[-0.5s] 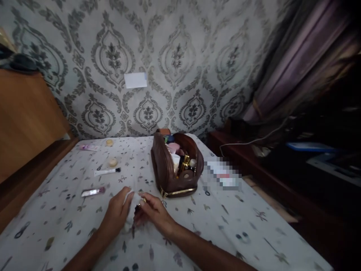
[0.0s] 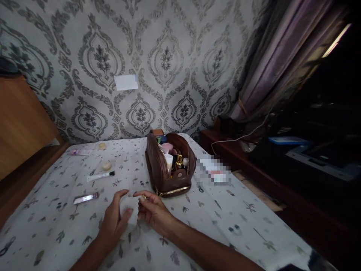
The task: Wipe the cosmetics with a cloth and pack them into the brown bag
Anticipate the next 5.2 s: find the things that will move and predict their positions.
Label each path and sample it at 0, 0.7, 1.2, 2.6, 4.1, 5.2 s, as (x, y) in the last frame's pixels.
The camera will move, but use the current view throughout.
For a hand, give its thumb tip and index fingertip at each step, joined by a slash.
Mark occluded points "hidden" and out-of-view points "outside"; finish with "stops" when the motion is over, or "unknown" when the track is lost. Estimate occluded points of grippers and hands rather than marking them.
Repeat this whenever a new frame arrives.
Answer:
white cloth: (129, 207) (126, 214) (125, 215) (174, 210) (177, 192) hidden
small bottle with gold cap: (143, 199) (139, 201) (139, 199) (202, 156) (178, 162) (182, 167)
left hand: (129, 201)/(127, 192) (125, 195)/(126, 209) (127, 196)/(129, 207) (177, 190)/(181, 178) (171, 197)/(181, 178) (171, 198)/(179, 179)
right hand: (140, 197)/(135, 196) (131, 213)/(133, 198) (131, 205)/(135, 203) (199, 158)/(206, 145) (179, 167)/(175, 157) (197, 178)/(187, 182)

